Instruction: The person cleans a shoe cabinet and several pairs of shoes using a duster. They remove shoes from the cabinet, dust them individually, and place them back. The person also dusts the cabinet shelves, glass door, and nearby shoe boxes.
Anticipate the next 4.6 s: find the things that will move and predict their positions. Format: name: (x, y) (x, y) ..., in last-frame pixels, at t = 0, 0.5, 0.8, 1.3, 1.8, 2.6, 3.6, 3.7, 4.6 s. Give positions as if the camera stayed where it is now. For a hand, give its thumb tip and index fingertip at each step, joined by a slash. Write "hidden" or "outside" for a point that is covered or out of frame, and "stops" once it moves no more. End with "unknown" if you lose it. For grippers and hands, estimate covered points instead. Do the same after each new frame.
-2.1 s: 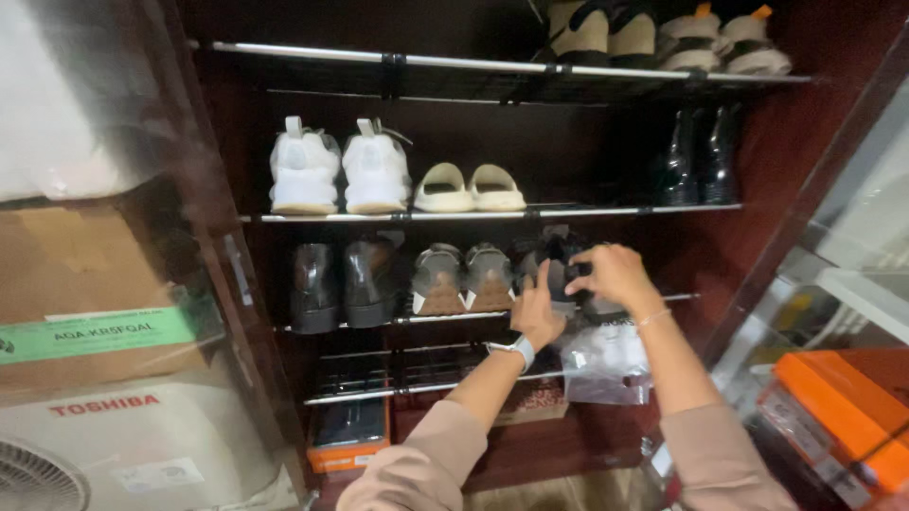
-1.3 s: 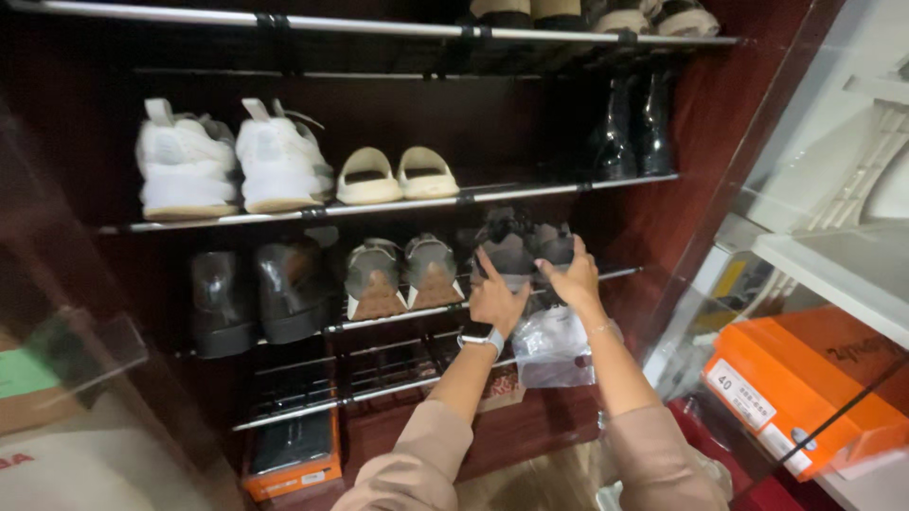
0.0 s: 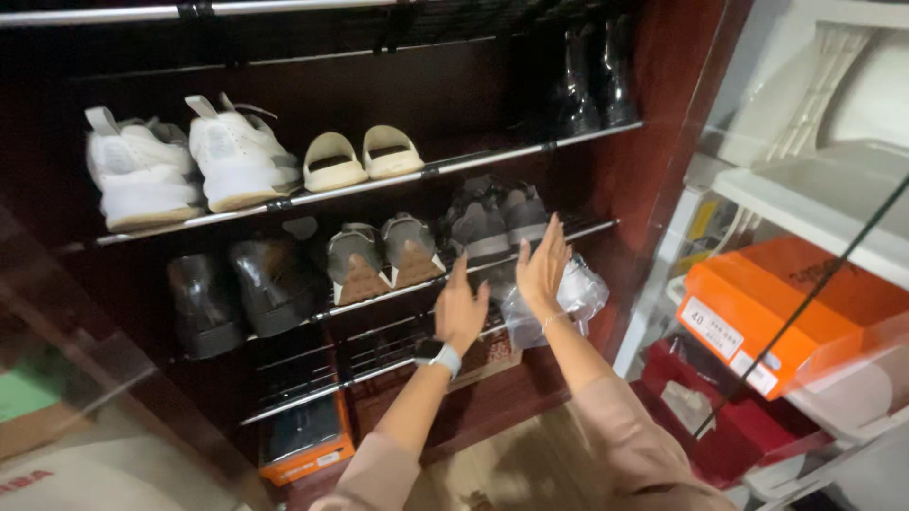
left hand: (484, 288)/(459, 258) (442, 296)/(434, 258) (470, 291)/(460, 263) (510, 254)/(495, 247) (507, 260)/(494, 254) (389, 400)/(293, 375) (391, 404)/(315, 364) (399, 401)/(323, 359) outside
right hand: (524, 239)/(559, 212) (481, 259)/(498, 235) (517, 254)/(545, 232) (529, 240)/(563, 211) (526, 243)/(561, 216) (509, 294)/(558, 264) (514, 323)/(551, 291) (515, 336)/(557, 308) outside

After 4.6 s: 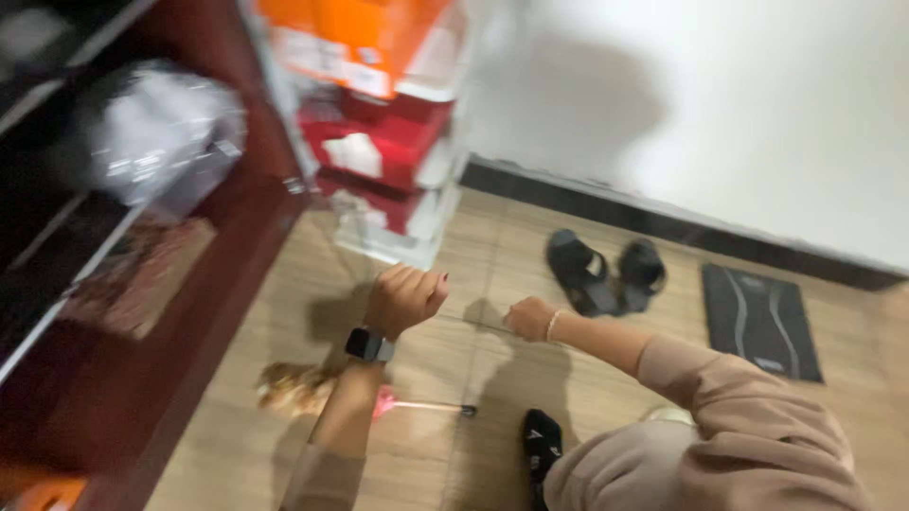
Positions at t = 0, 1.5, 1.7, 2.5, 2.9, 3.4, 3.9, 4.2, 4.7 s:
black block-heel sandal: (579, 270) hidden (313, 465) outside outside outside outside outside outside
black block-heel sandal: (639, 274) hidden (293, 483) outside stops
brown and red feather duster: (362, 397) (362, 397) (362, 397) (337, 404) (313, 383) (257, 442) (234, 423) (242, 443) (239, 423)
left hand: (444, 274)/(429, 287) (349, 412)/(345, 426) (255, 475)/(258, 479) outside outside outside (241, 503)/outside outside outside

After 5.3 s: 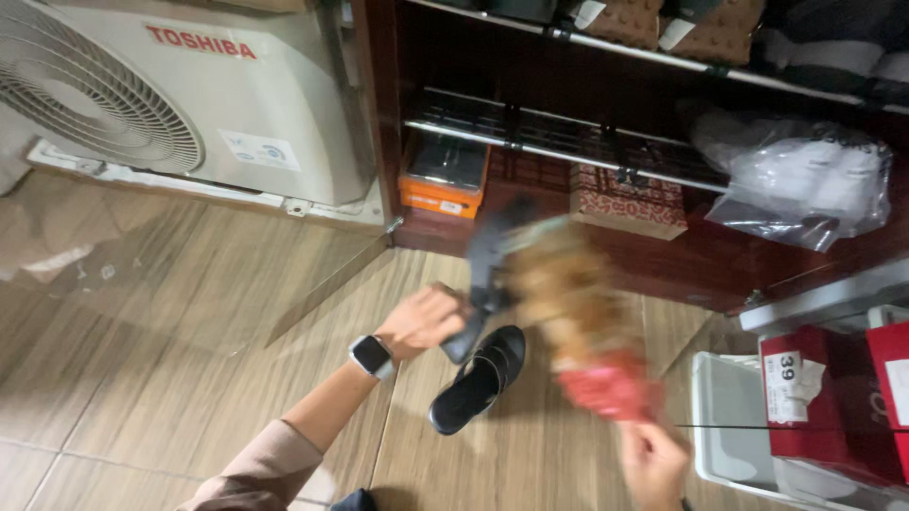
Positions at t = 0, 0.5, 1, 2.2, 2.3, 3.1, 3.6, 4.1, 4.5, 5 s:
black block-heel sandal: (484, 277) (505, 297) (494, 325) (443, 272) (453, 253) (426, 275) (428, 259) (439, 258) (454, 262) (470, 261)
brown and red feather duster: (596, 362) (620, 337) (575, 350) (508, 302) (469, 339) (549, 315) (532, 346) (541, 327) (572, 306) (604, 292)
left hand: (455, 329)/(462, 313) (456, 339)/(464, 335) (460, 363)/(468, 335) (427, 314)/(421, 279) (419, 308)/(417, 276) (437, 316)/(418, 283) (358, 273)/(411, 267) (358, 272)/(417, 271) (361, 268)/(414, 278) (379, 266)/(421, 279)
right hand: (632, 419)/(633, 422) (621, 409)/(619, 415) (601, 400)/(605, 406) (543, 347)/(548, 352) (533, 368)/(537, 372) (578, 366)/(580, 366) (557, 385)/(557, 389) (571, 374)/(570, 376) (587, 359)/(585, 361) (596, 349)/(592, 350)

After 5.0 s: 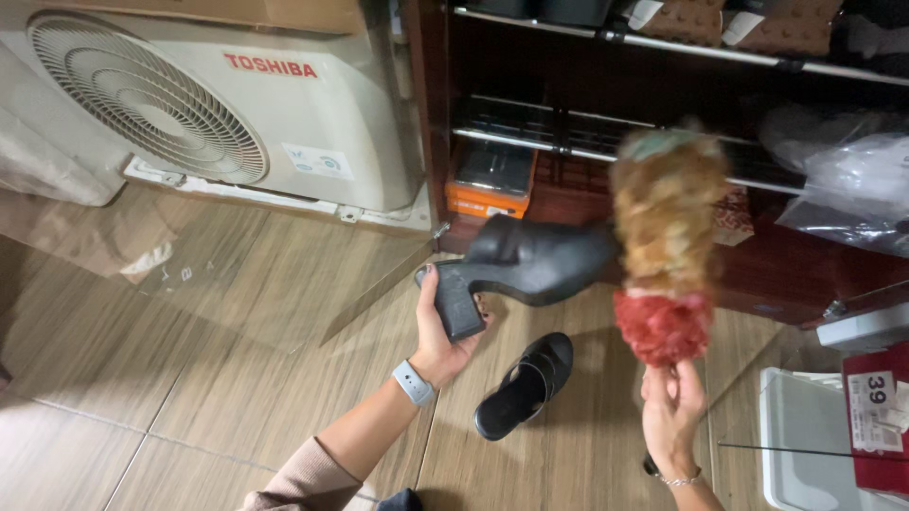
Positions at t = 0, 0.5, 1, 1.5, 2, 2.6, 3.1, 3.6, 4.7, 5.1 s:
black block-heel sandal: (518, 264) (511, 290) (506, 320) (497, 283) (517, 290) (508, 322) (506, 325) (488, 341) (476, 354) (476, 354)
black block-heel sandal: (525, 385) (525, 385) (525, 385) (525, 385) (525, 385) (525, 385) (525, 385) (525, 385) (564, 356) (573, 339)
brown and red feather duster: (663, 301) (622, 296) (592, 309) (563, 335) (563, 314) (605, 324) (599, 350) (573, 367) (637, 390) (664, 375)
left hand: (428, 268)/(469, 282) (476, 325)/(458, 283) (494, 368)/(477, 308) (523, 344)/(503, 316) (525, 351)/(509, 316) (483, 368)/(467, 317) (484, 353)/(460, 325) (473, 382)/(449, 340) (541, 333)/(550, 341) (540, 319)/(554, 329)
right hand: (654, 360)/(649, 360) (640, 360)/(641, 349) (637, 370)/(637, 366) (603, 407)/(604, 381) (590, 380)/(590, 359) (630, 379)/(627, 381) (629, 393)/(631, 397) (607, 410)/(608, 417) (673, 456)/(674, 440) (684, 443)/(684, 421)

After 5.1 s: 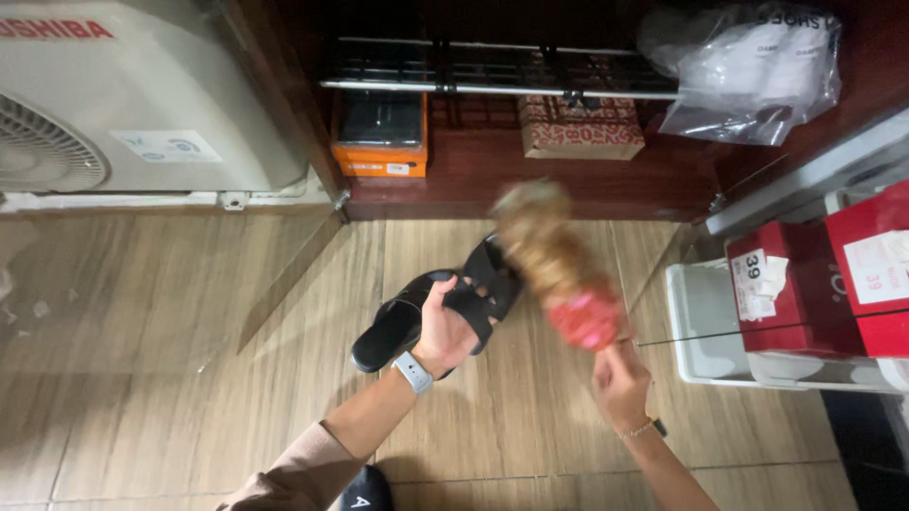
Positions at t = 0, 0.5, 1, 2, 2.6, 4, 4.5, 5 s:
black block-heel sandal: (395, 324) (395, 324) (395, 324) (395, 324) (395, 324) (395, 324) (395, 324) (422, 320)
black block-heel sandal: (483, 291) (466, 284) (446, 243) (479, 346) (485, 330) (468, 344) (462, 341) (468, 349)
brown and red feather duster: (577, 301) (541, 320) (547, 322) (590, 330) (533, 397) (569, 291) (523, 302) (523, 302)
left hand: (451, 278)/(467, 284) (416, 261)/(478, 254) (359, 249)/(464, 231) (457, 304)/(490, 304) (479, 394)/(458, 345) (455, 397)/(434, 357) (368, 378)/(368, 322) (423, 394)/(399, 336)
right hand: (603, 357)/(599, 338) (580, 372)/(571, 353) (575, 358)/(567, 349) (634, 383)/(633, 367) (587, 453)/(578, 416) (601, 346)/(600, 322) (465, 398)/(505, 356) (443, 403)/(480, 358)

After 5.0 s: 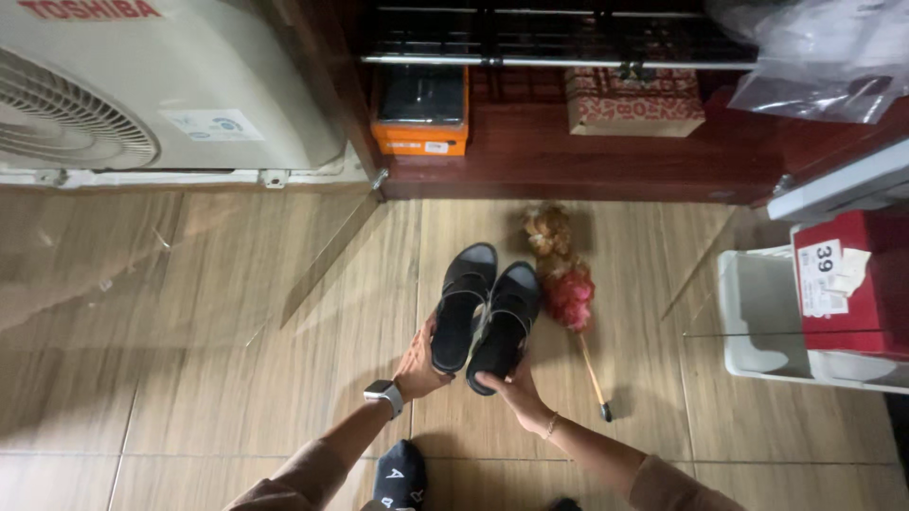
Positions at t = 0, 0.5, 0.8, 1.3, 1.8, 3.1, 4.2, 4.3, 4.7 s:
black block-heel sandal: (462, 307) (496, 280) outside hidden hidden hidden hidden hidden hidden
black block-heel sandal: (504, 326) (552, 301) (729, 114) hidden hidden hidden hidden hidden hidden
left hand: (458, 368)/(435, 310) (503, 355)/(461, 278) (637, 229)/outside unknown
right hand: (477, 378)/(516, 334) (524, 385)/(564, 319) (670, 334)/(710, 190) unknown

